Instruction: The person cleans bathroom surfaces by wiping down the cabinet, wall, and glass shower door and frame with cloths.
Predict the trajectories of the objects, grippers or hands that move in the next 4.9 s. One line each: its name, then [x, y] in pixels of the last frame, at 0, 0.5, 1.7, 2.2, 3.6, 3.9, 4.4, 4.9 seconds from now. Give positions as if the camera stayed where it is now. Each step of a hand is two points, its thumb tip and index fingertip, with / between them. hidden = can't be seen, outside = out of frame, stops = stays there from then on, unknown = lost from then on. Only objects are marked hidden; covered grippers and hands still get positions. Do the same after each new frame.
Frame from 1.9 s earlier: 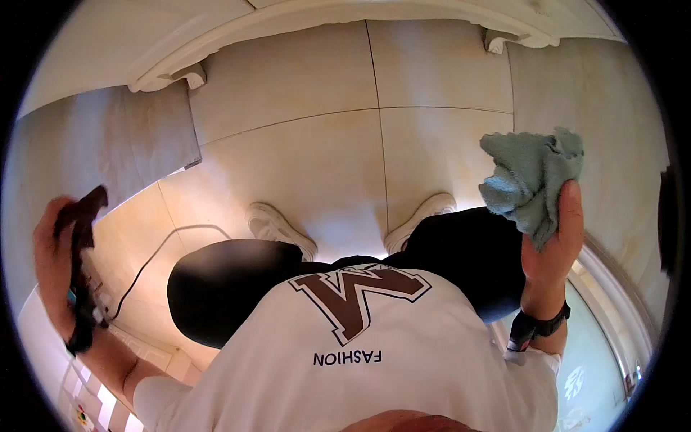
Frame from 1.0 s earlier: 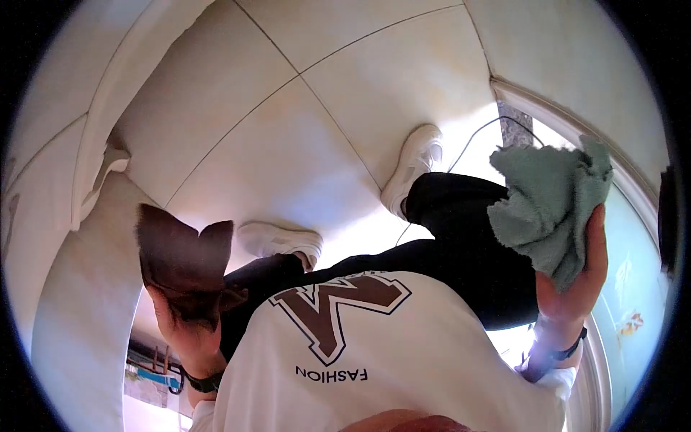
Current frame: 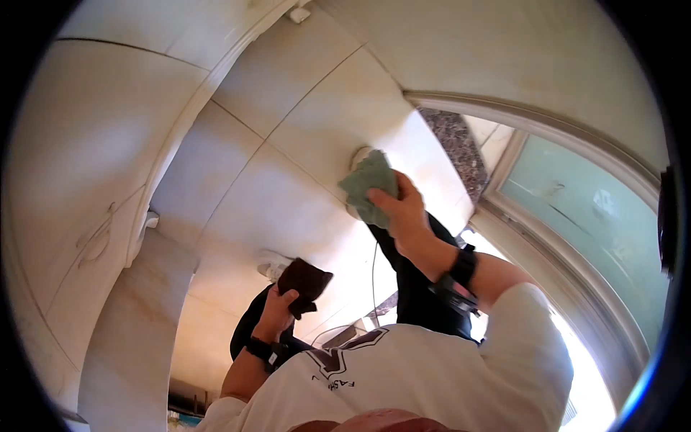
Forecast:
dark brown cloth: [303, 283] [284, 396] hidden hidden hidden hidden hidden hidden
light green cloth: [369, 186] [502, 228] hidden hidden hidden hidden hidden hidden
left hand: [296, 291]/[301, 274] [259, 397]/[276, 377] unknown
right hand: [373, 189]/[377, 173] [513, 227]/[511, 219] unknown

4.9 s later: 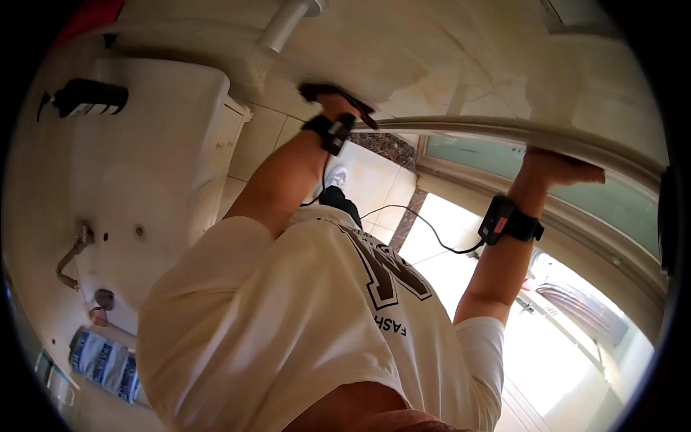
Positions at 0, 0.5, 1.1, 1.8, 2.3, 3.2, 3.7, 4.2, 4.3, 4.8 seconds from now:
dark brown cloth: [336, 97] [277, 78] [191, 35] [353, 65] [447, 90] [354, 119] [340, 103] [307, 92] [327, 90] [292, 82]
left hand: [346, 86]/[344, 75] [306, 71]/[293, 62] [200, 23]/[172, 32] [391, 87]/[367, 57] [464, 119]/[488, 115] [375, 108]/[368, 101] [359, 102]/[340, 96] [326, 77]/[296, 81] [344, 76]/[325, 77] [300, 63]/[285, 65]
right hand: [606, 184]/[597, 124] [608, 183]/[594, 126] [610, 182]/[594, 129] [605, 180]/[594, 129] [596, 171]/[579, 128] [577, 187]/[584, 125] [581, 178]/[584, 127] [575, 178]/[581, 133] [572, 182]/[584, 132] [576, 175]/[583, 126]

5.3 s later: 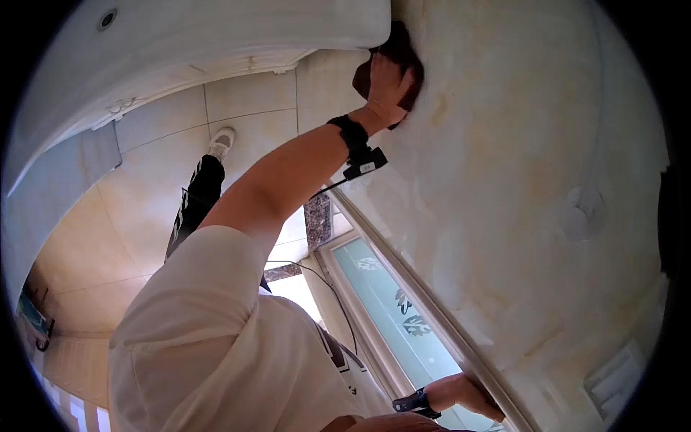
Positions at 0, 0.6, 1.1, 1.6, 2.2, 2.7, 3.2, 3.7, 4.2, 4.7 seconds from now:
dark brown cloth: [391, 69] [343, 135] [407, 178] [547, 379] [520, 402] [515, 386] [509, 397] [503, 390] [496, 365] [492, 389]
light green cloth: hidden hidden hidden hidden [502, 397] [414, 337] [474, 402] [431, 322] [463, 373] [455, 358]
left hand: [413, 84]/[415, 56] [355, 140]/[346, 126] [422, 187]/[416, 158] [499, 400]/[528, 397] [492, 402]/[521, 404] [499, 383]/[513, 382] [495, 389]/[515, 392] [485, 376]/[508, 382] [475, 353]/[509, 362] [476, 373]/[511, 392]

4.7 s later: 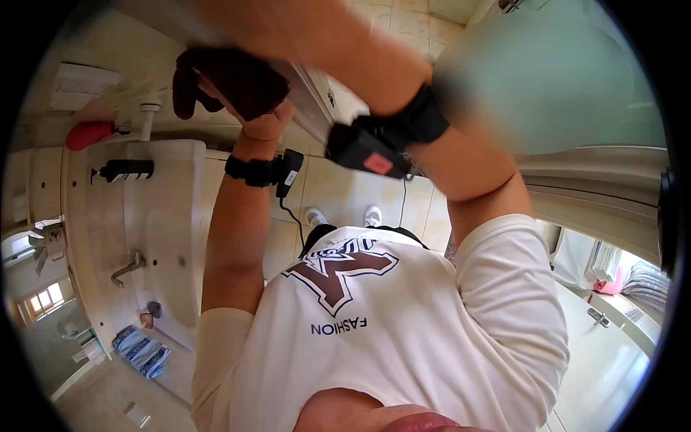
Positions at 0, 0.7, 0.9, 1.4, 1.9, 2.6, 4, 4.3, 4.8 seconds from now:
dark brown cloth: [232, 82] [243, 89] [263, 129] [297, 159] [356, 141] [367, 170] [256, 13] [269, 69] [209, 76]
light green cloth: [330, 88] [344, 94] [394, 131] [407, 160] [381, 173] [414, 159] [455, 149] [459, 154] [299, 16]
left hand: [289, 74]/[222, 51] [269, 92]/[237, 71] [261, 131]/[245, 103] [278, 137]/[299, 132] [365, 160]/[362, 146] [367, 187]/[368, 174] unknown

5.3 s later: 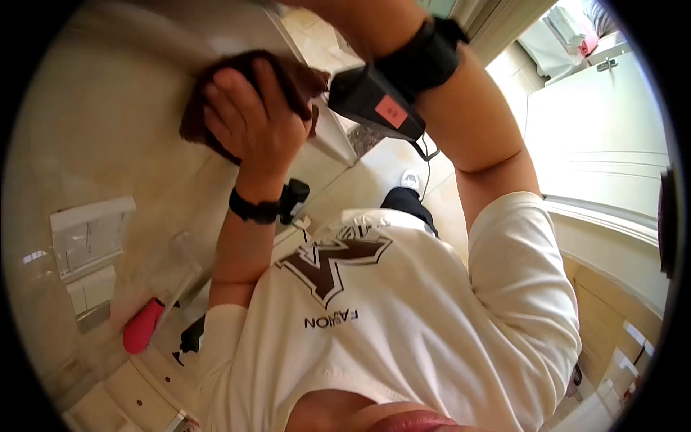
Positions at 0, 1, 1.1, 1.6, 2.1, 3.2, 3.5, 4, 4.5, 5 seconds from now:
dark brown cloth: [254, 97] [241, 90] [241, 97] [271, 124] [277, 119] [209, 111] [209, 114] [221, 125] [242, 131] [253, 133]
light green cloth: [279, 72] [323, 121] [315, 114] [326, 120] [334, 125] hidden hidden [291, 68] [177, 16] [177, 11]
left hand: [302, 89]/[255, 65] [275, 106]/[214, 75] [275, 113]/[215, 85] [275, 126]/[225, 104] [276, 121]/[230, 97] [257, 90]/[172, 88] [256, 95]/[176, 96] [270, 97]/[216, 80] [282, 108]/[242, 100] [285, 116]/[267, 106]
right hand: [257, 44]/[225, 28] [312, 131]/[301, 112] [308, 123]/[304, 100] [319, 140]/[312, 114] [326, 144]/[317, 116] [240, 10]/outside unknown

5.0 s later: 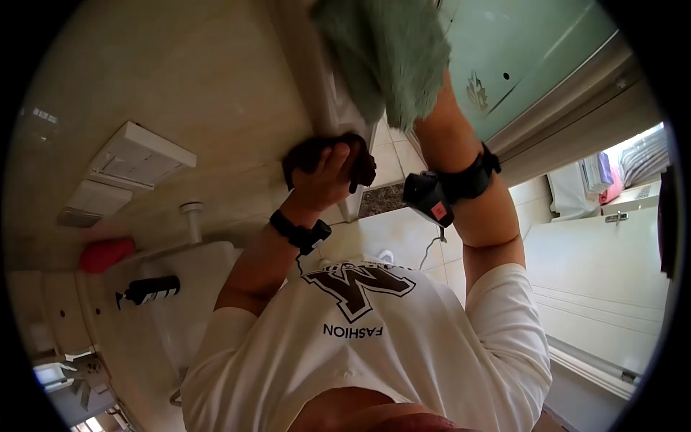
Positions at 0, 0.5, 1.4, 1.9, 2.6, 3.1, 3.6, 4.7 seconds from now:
dark brown cloth: [328, 160] [322, 158] [335, 99] [294, 154] [302, 211] [306, 176] [315, 117] [318, 110]
light green cloth: [387, 54] [381, 126] [360, 149] [356, 157] [298, 130] [239, 50] [234, 14] [297, 105]
left hand: [361, 163]/[352, 147] [355, 161]/[344, 137] [356, 88]/[326, 45] [297, 130]/[256, 114] [298, 180]/[271, 194] [295, 157]/[280, 161] [294, 86]/[256, 118] [299, 84]/[266, 110]
right hand: [353, 74]/[342, 34] [343, 123]/[340, 91] [326, 160]/[327, 115] [340, 169]/[325, 147] [306, 148]/[284, 136] [259, 63]/[227, 43] [255, 34]/[226, 33] [297, 117]/[271, 96]

